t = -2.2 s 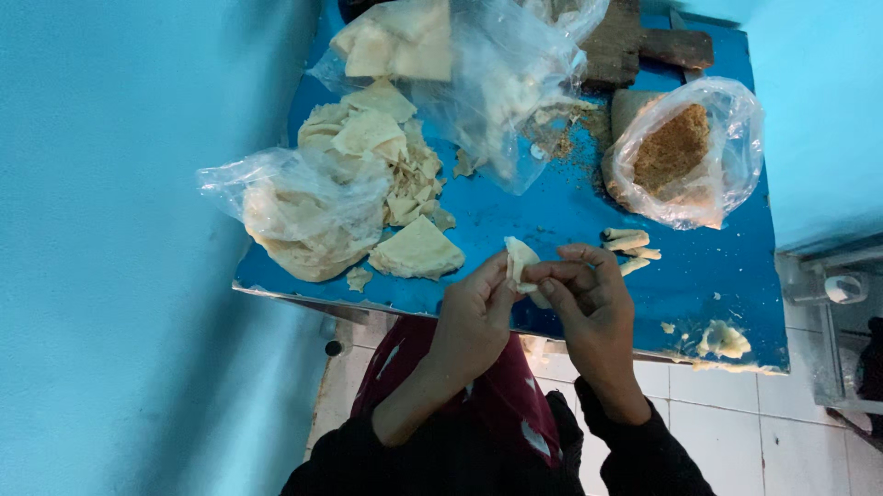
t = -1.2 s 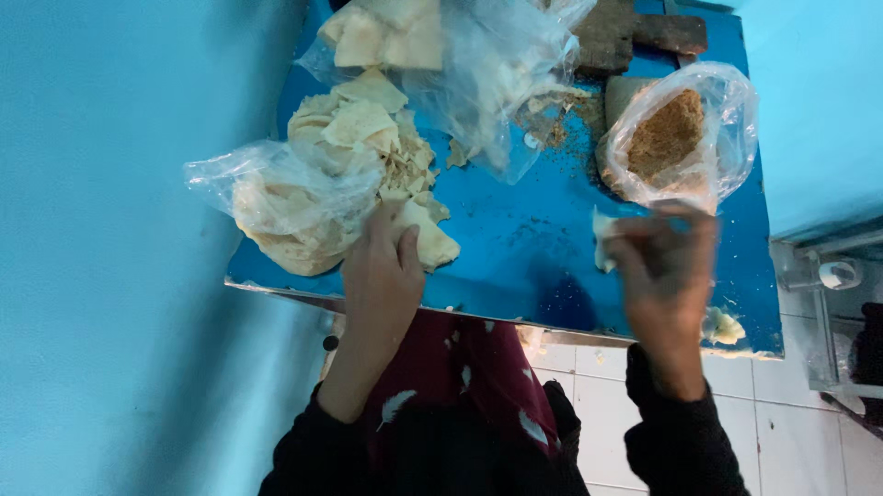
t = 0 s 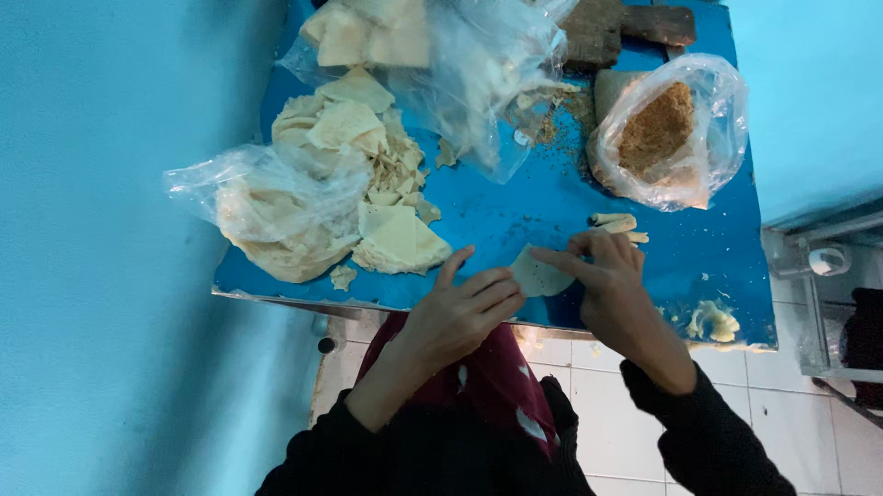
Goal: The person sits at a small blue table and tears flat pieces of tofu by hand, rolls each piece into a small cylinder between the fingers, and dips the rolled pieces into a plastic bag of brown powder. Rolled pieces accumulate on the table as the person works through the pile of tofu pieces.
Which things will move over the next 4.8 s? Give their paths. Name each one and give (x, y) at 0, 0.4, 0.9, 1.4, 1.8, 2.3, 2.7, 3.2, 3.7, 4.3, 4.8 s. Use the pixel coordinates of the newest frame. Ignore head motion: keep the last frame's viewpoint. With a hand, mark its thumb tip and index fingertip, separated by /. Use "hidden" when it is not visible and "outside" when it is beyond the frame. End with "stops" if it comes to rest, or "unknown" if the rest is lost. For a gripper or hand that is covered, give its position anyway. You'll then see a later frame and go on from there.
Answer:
left hand: (502, 310)/(519, 297) (506, 312)/(518, 302) (503, 313)/(518, 304) (502, 316)/(520, 307) (502, 310)/(519, 302) (503, 306)/(526, 291) (505, 314)/(518, 300) (521, 313)/(514, 304) (524, 294)/(494, 280) (525, 303)/(529, 284) (517, 292)/(519, 286)
right hand: (586, 279)/(538, 255) (592, 256)/(572, 235) (683, 184)/(659, 161) (628, 152)/(646, 142) (630, 137)/(645, 127) (655, 128)/(686, 92) (535, 277)/(541, 239) (573, 287)/(568, 256) (570, 288)/(572, 239) (561, 291)/(567, 238) (553, 309)/(550, 245)

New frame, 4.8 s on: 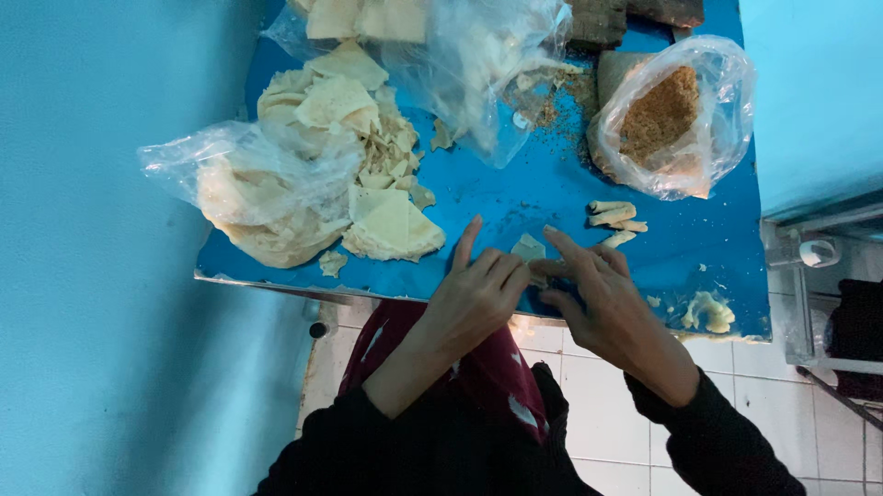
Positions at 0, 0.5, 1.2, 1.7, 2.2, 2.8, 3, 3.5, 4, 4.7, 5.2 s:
thin pale tofu sheet: (530, 259) (529, 261) (528, 258) (531, 245) (530, 263) (591, 216) (638, 205) (627, 198) stops
thin pale tofu sheet: hidden hidden hidden hidden hidden (390, 213) (392, 213) (465, 233) (524, 275) (535, 280) (524, 282)
left hand: (512, 280)/(515, 274) (512, 261)/(519, 245) (511, 250)/(515, 256) (506, 265)/(510, 259) (520, 308)/(512, 268) (416, 252)/(404, 232) (404, 235)/(398, 225) (455, 201)/(459, 190) (490, 270)/(493, 252) (506, 318)/(513, 300) (490, 320)/(506, 296)
right hand: (548, 298)/(548, 233) (535, 270)/(522, 202) (543, 261)/(536, 198) (551, 264)/(539, 223) (572, 309)/(546, 263) (600, 229)/(614, 194) (646, 211)/(657, 185) (497, 246)/(522, 163) (739, 345)/(721, 299) (687, 318)/(639, 287) (559, 281)/(515, 249)

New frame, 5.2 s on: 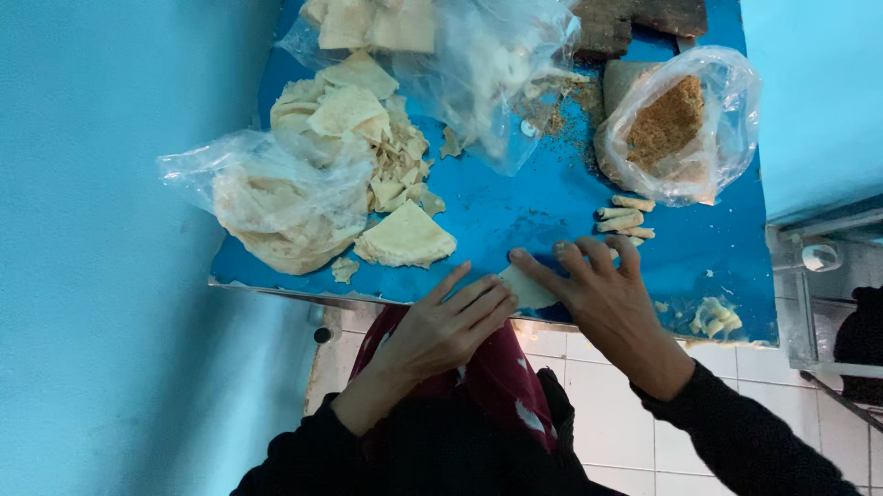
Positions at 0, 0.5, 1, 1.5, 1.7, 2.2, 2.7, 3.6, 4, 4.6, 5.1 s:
thin pale tofu sheet: (528, 287) (526, 285) (528, 283) (529, 284) (529, 284) (530, 285) (527, 282) (523, 283) (522, 281) (522, 279) (523, 269)
left hand: (495, 324)/(511, 300) (492, 321)/(512, 298) (491, 320)/(510, 299) (490, 322)/(509, 298) (489, 320)/(508, 298) (490, 321)/(507, 299) (485, 295)/(482, 280) (489, 289)/(477, 286) (494, 287)/(485, 284) (499, 305)/(512, 289) (501, 282)/(512, 274)
right hand: (564, 285)/(520, 253) (560, 286)/(523, 255) (560, 274)/(524, 265) (646, 232)/(631, 201) (677, 159)/(668, 113) (646, 133)/(652, 114) (640, 136)/(669, 91) (587, 318)/(553, 282) (567, 294)/(564, 262) (550, 303)/(558, 262) (530, 288)/(531, 231)

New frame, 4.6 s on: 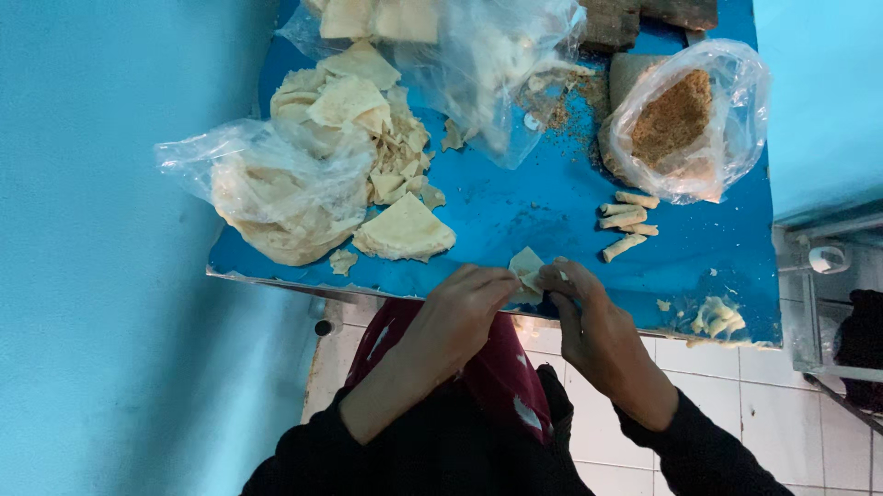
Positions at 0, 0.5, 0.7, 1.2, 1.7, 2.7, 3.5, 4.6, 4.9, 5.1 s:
thin pale tofu sheet: (526, 276) (527, 266) (525, 263) (526, 265) (528, 254) (601, 226) (625, 219) stops
thin pale tofu sheet: hidden hidden hidden hidden hidden (415, 224) (408, 207) (414, 216) (437, 213) (552, 221)
wedge-shaped stack of tofu sheets: (404, 230) (404, 230) (404, 230) (404, 230) (404, 230) (413, 230) (403, 230) (421, 238) stops
left hand: (501, 301)/(515, 285) (504, 279)/(515, 270) (511, 283)/(515, 272) (511, 266)/(512, 265) (506, 283)/(508, 273) (408, 255)/(390, 230) (400, 229)/(387, 207) (401, 216)/(397, 204) (391, 225)/(394, 207) (391, 225)/(398, 206)
right hand: (553, 301)/(562, 259) (534, 285)/(535, 227) (535, 277)/(535, 222) (540, 273)/(540, 218) (545, 277)/(537, 236) (601, 233)/(627, 186) (419, 233)/(415, 175) (431, 225)/(448, 167) (471, 211)/(491, 162) (576, 208)/(603, 156)

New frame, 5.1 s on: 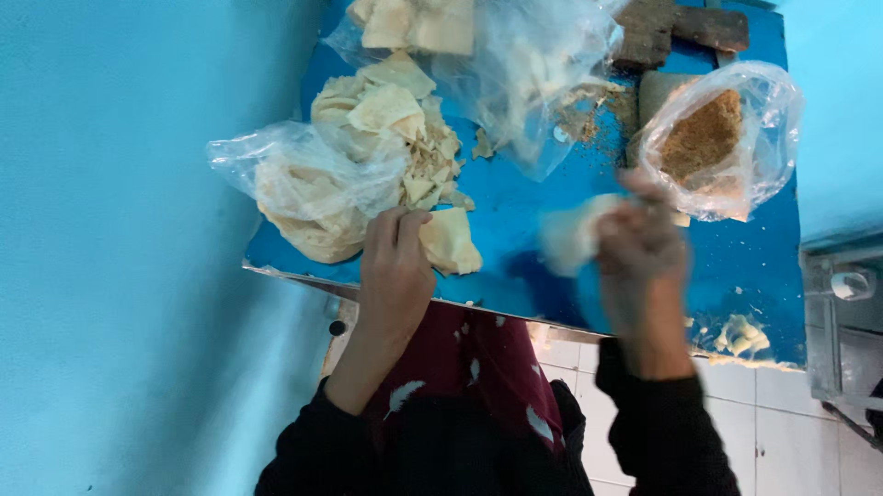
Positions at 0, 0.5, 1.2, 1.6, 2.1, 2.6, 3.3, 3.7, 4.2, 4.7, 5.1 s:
thin pale tofu sheet: (575, 234) (571, 288) (569, 292) (572, 288) (571, 291) (568, 292) (571, 295) (569, 290) (553, 290) (570, 291) (573, 291)
left hand: (414, 231)/(423, 213) (531, 313)/(549, 286) (537, 331)/(547, 303) (538, 326)/(548, 299) (534, 329)/(546, 300) (532, 329)/(544, 304) (537, 334)/(546, 307) (532, 305)/(524, 286) (529, 299)/(520, 293) (537, 295)/(529, 291) (551, 310)/(554, 296)
right hand: (601, 222)/(630, 172) (612, 298)/(610, 249) (603, 288)/(565, 251) (628, 260)/(593, 244) (637, 276)/(592, 251) (720, 201)/(694, 172) (663, 146)/(676, 137) (708, 154)/(751, 113) (568, 306)/(571, 273) (614, 298)/(608, 270) (613, 303)/(613, 259)

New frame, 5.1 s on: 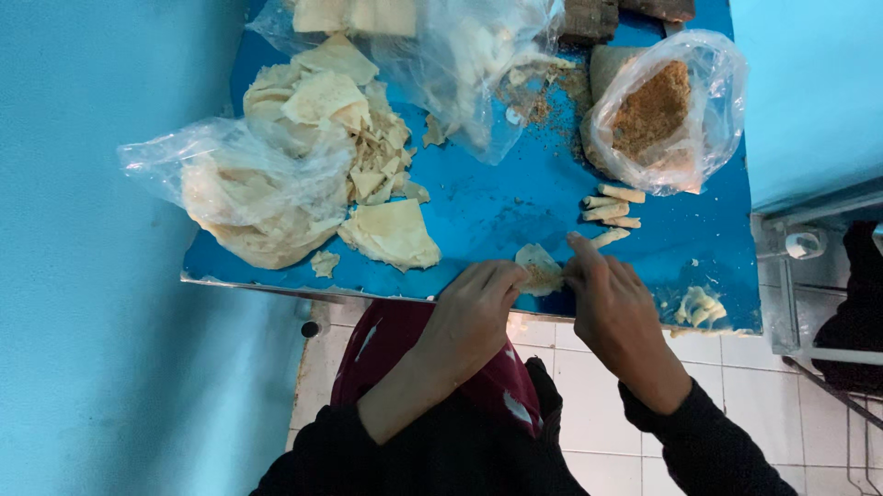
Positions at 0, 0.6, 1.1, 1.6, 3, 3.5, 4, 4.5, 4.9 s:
thin pale tofu sheet: (538, 270) (533, 265) (533, 265) (532, 263) (533, 254) (524, 278) (521, 261) (609, 222) (609, 222)
thin pale tofu sheet: hidden hidden hidden hidden hidden (379, 231) (379, 231) (398, 227) (433, 220)
left hand: (517, 291)/(519, 277) (512, 297)/(526, 283) (511, 291)/(522, 276) (511, 280)/(515, 268) (508, 276)/(512, 268) (500, 315)/(503, 286) (431, 256)/(426, 209) (377, 223)/(375, 195) (375, 215)/(372, 189)
right hand: (578, 279)/(574, 236) (563, 286)/(560, 236) (572, 289)/(548, 235) (540, 306)/(546, 250) (545, 268)/(542, 227) (553, 305)/(545, 276) (536, 274)/(539, 222) (417, 259)/(411, 200) (454, 211)/(467, 161)

